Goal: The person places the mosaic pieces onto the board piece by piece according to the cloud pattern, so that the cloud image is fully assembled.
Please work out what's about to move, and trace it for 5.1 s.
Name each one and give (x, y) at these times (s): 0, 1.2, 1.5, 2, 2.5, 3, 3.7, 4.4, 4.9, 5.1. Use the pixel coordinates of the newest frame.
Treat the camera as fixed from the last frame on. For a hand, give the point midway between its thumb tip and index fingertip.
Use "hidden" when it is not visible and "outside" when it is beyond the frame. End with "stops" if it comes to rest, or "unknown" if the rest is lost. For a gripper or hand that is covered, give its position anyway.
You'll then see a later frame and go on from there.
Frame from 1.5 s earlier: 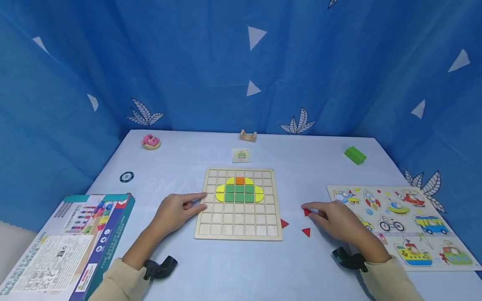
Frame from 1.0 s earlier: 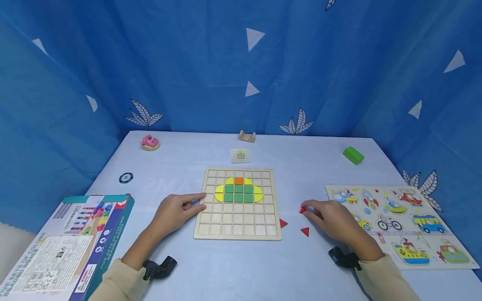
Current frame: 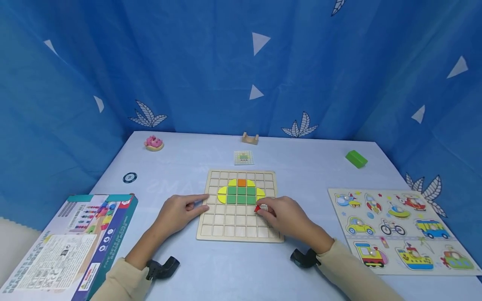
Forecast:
red triangle mosaic piece: (257, 208) (231, 210) stops
red triangle mosaic piece: (286, 226) (286, 226) (286, 226) (286, 226) (285, 225) (286, 224) (285, 219) (285, 217) (259, 215) (249, 215)
right hand: (256, 213) (229, 212) (240, 197) (282, 217) (284, 230) (285, 230) (285, 222) (285, 220) (258, 220) (249, 219)

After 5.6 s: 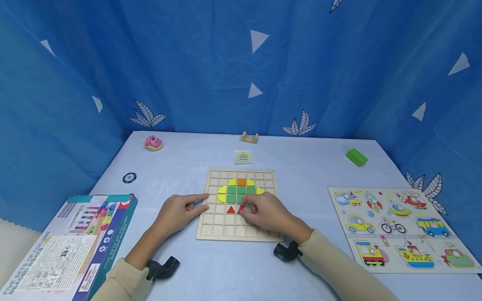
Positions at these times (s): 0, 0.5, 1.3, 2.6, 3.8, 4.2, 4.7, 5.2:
red triangle mosaic piece: hidden hidden hidden (303, 232) (282, 221) (261, 214) (251, 210) (251, 211)
right hand: (239, 213) (239, 214) (256, 210) (303, 234) (281, 225) (258, 219) (248, 213) (248, 214)

